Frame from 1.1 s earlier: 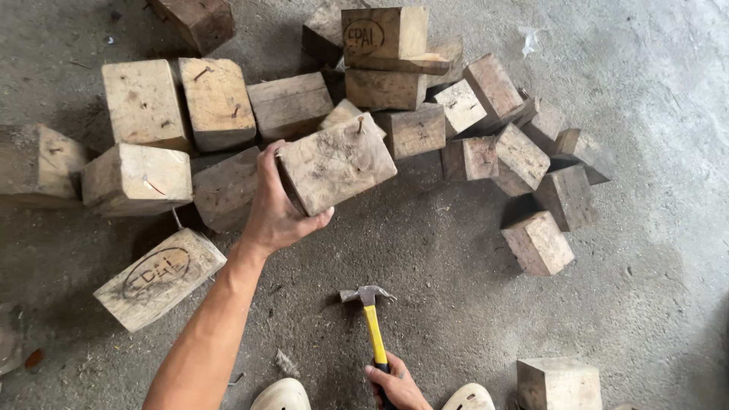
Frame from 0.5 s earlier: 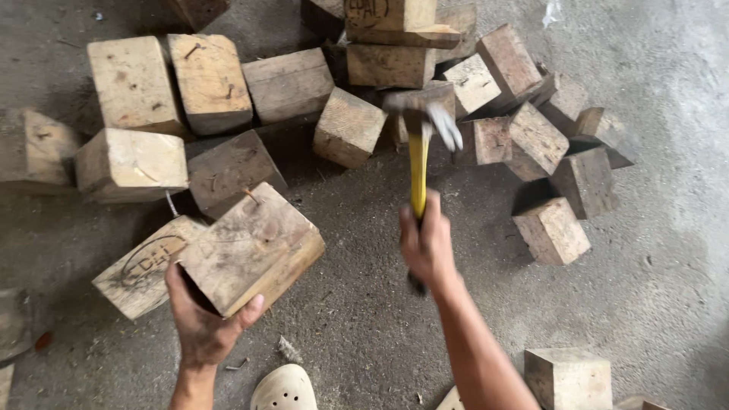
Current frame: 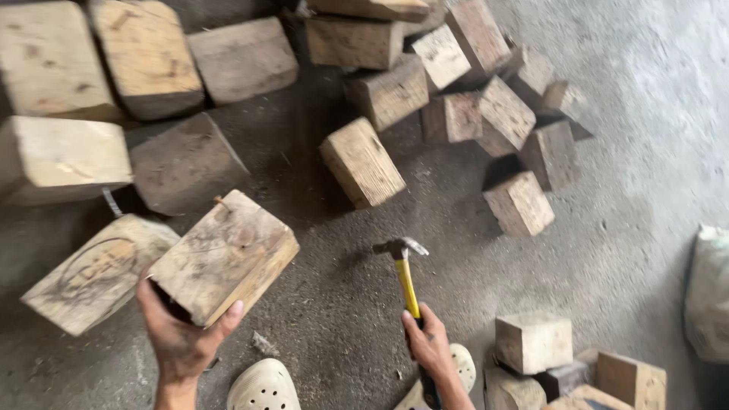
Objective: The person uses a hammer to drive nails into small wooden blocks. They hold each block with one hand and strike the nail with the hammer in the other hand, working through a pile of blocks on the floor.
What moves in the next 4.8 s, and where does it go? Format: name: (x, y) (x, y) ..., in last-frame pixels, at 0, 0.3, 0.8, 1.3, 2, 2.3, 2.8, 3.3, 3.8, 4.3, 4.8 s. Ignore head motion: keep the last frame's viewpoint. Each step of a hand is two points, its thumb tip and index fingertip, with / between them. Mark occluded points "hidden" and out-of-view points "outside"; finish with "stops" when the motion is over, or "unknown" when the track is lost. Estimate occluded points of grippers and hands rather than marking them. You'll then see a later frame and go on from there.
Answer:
claw hammer with yellow and black handle: (409, 296) (436, 226) (381, 294) (384, 293) (407, 266) (414, 265) (442, 240) (429, 172) (513, 184) (483, 188) (428, 199)
large weathered wooden block with nail: (223, 260) (239, 262) (252, 270) (310, 258) (318, 248) (315, 245) (313, 235) (319, 236) (326, 236) (323, 235) (329, 243)
small pale wooden block: (362, 163) (356, 162) (331, 191) (342, 168) stops
left hand: (238, 308)/(170, 254) (252, 310)/(194, 259) (261, 322)/(197, 265) (318, 310)/(246, 250) (331, 293)/(255, 255) (335, 289)/(254, 260) (338, 279)/(257, 248) (344, 275)/(261, 252) (350, 278)/(266, 252) (346, 280)/(262, 252) (349, 281)/(274, 247)
right hand: (407, 308)/(409, 317) (419, 245)/(419, 251) (370, 307)/(373, 314) (382, 300)/(376, 309) (403, 280)/(394, 283) (407, 281)/(398, 284) (439, 280)/(427, 269) (457, 210)/(458, 204) (521, 228)/(510, 225) (498, 237)/(491, 231) (445, 242)/(456, 247)

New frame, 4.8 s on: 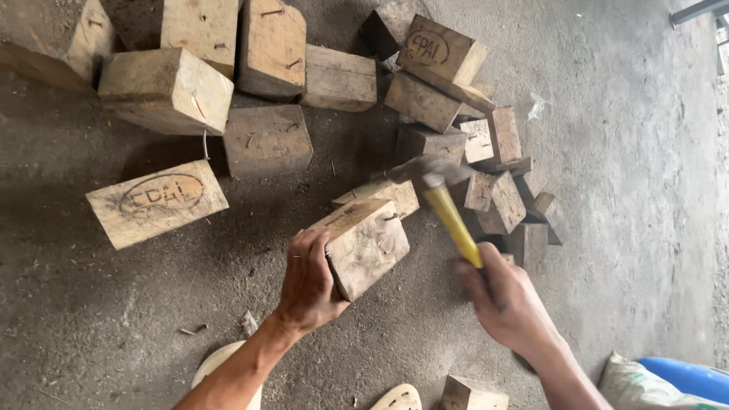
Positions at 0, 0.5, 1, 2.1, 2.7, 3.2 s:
claw hammer with yellow and black handle: (459, 233) (516, 273) (564, 314) (435, 272) (437, 270) (454, 226)
large weathered wooden block with nail: (362, 246) (339, 177) (335, 181) (355, 199) (361, 186) (364, 183)
left hand: (360, 288)/(325, 231) (332, 227)/(350, 221) (333, 229)/(348, 228) (362, 249)/(307, 190) (366, 234)/(317, 179) (362, 235)/(319, 177)
right hand: (465, 271)/(471, 279) (477, 289)/(470, 284) (496, 316)/(491, 306) (420, 290)/(409, 288) (420, 291)/(412, 288) (438, 255)/(432, 256)

